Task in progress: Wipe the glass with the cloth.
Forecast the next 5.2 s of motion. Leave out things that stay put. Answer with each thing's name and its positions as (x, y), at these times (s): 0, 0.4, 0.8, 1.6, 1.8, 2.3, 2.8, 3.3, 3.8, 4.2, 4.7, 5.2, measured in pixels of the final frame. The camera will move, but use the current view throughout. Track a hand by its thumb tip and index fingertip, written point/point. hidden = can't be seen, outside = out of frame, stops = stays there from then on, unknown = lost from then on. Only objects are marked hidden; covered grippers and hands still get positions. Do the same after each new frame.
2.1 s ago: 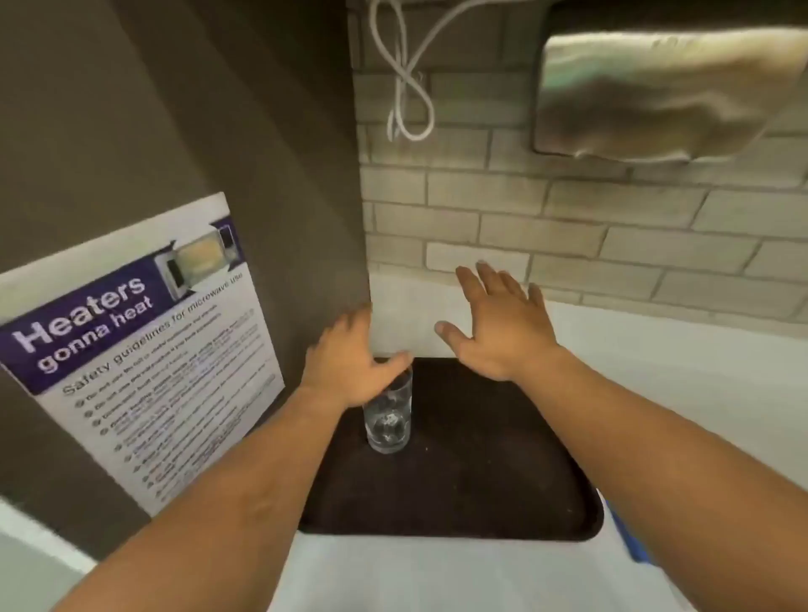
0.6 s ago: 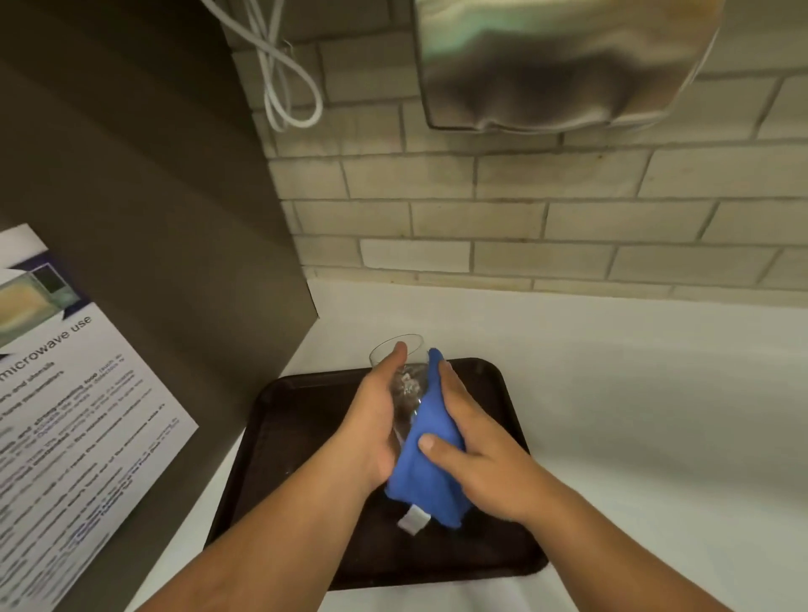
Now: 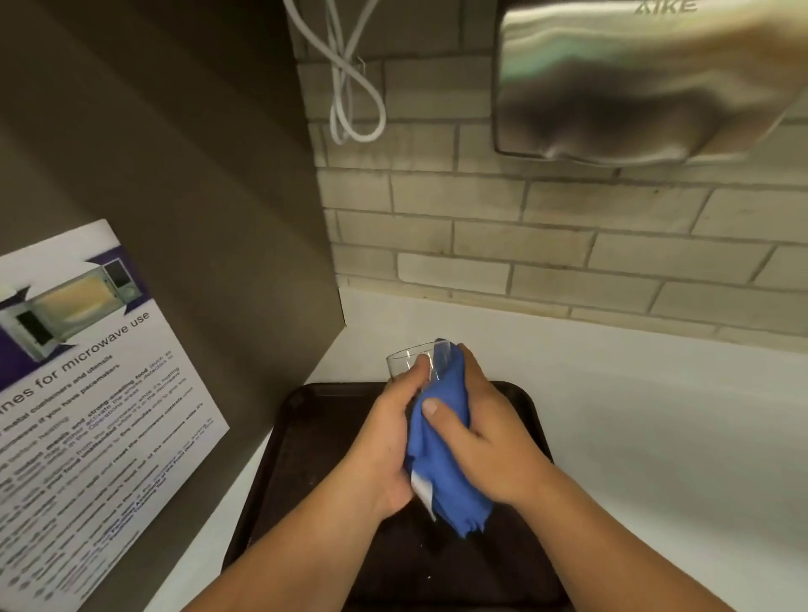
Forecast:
clear drinking glass: (414, 385) (407, 381) (402, 373) (414, 382) (412, 380) (408, 375) (418, 396) (411, 378) (413, 386) (414, 368) (413, 381) (408, 382)
blue cloth with white tag: (442, 448) (425, 444) (416, 435) (429, 401) (439, 406) (428, 446) (425, 411) (414, 451) (428, 397) (413, 423) (428, 403) (421, 398)
left hand: (430, 359)/(465, 386) (425, 356)/(458, 383) (419, 342)/(453, 378) (415, 326)/(451, 361) (416, 325)/(445, 356) (405, 329)/(436, 365) (417, 346)/(447, 361) (395, 338)/(428, 371) (405, 332)/(444, 362) (404, 328)/(442, 361) (396, 324)/(437, 357) (387, 329)/(442, 356)
right hand: (425, 399)/(427, 354) (416, 386)/(411, 361) (413, 378)/(415, 343) (429, 335)/(420, 340) (447, 339)/(426, 361) (432, 373)/(418, 389) (430, 338)/(426, 348) (412, 396)/(424, 355) (441, 324)/(421, 348) (415, 353)/(425, 337) (440, 322)/(423, 346) (434, 318)/(421, 346)

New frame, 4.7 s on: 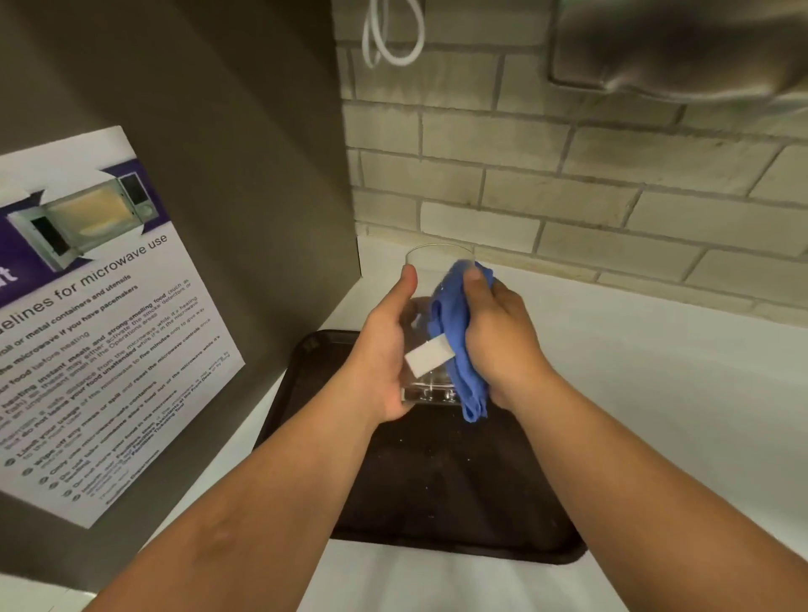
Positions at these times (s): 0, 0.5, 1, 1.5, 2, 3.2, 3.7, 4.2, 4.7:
clear drinking glass: (433, 328) (429, 328) (417, 315) (433, 332) (435, 326) (437, 319) (435, 327) (439, 330) (425, 323)
blue cloth with white tag: (457, 341) (450, 338) (431, 378) (447, 343) (450, 345) (447, 377) (465, 348) (467, 345) (450, 353)
left hand: (420, 268)/(458, 308) (410, 272)/(464, 307) (411, 269)/(455, 312) (426, 278)/(466, 313) (427, 273)/(470, 311) (409, 273)/(426, 309) (406, 266)/(456, 309) (412, 265)/(464, 307) (406, 272)/(461, 313)
right hand: (467, 270)/(446, 294) (461, 264)/(444, 294) (436, 325)/(426, 330) (467, 275)/(446, 297) (461, 275)/(445, 299) (461, 315)/(447, 338) (478, 270)/(447, 314) (476, 263)/(438, 309) (437, 337)/(445, 292)

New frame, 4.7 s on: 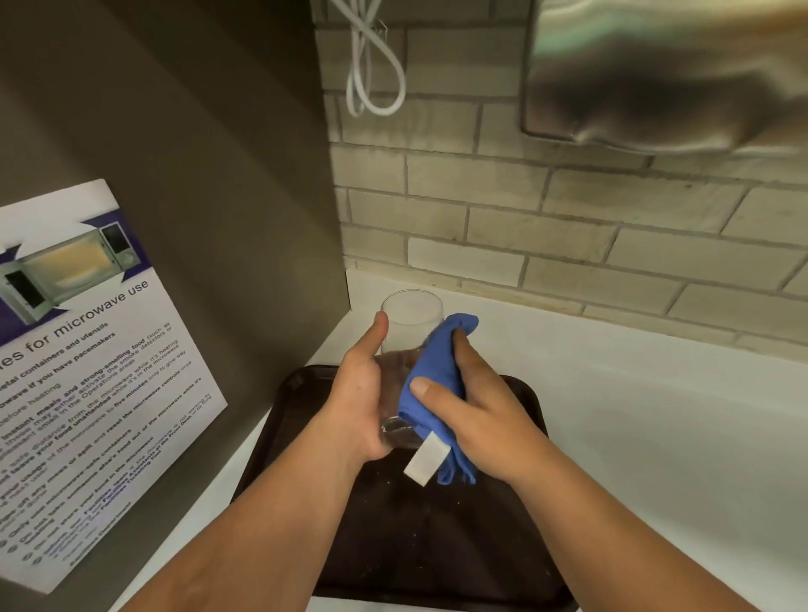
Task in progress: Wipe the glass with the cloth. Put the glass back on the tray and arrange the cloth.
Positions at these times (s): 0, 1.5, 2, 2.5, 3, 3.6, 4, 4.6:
clear drinking glass: (408, 366) (428, 378) (413, 355) (407, 361) (367, 351) (374, 433) stops
blue cloth with white tag: (433, 397) (447, 376) (429, 377) (432, 372) (441, 438) (457, 414) (512, 426) (653, 432)
left hand: (390, 312)/(446, 352) (422, 316)/(457, 347) (396, 308)/(443, 340) (407, 303)/(453, 331) (388, 337)/(373, 321) (410, 377)/(433, 303) (505, 343)/(525, 352) (630, 361)/(635, 368)
right hand: (419, 381)/(429, 334) (453, 307)/(432, 336) (420, 332)/(424, 327) (426, 320)/(410, 345) (468, 350)/(414, 398) (467, 300)/(411, 373) (498, 409)/(476, 404) (724, 392)/(714, 398)

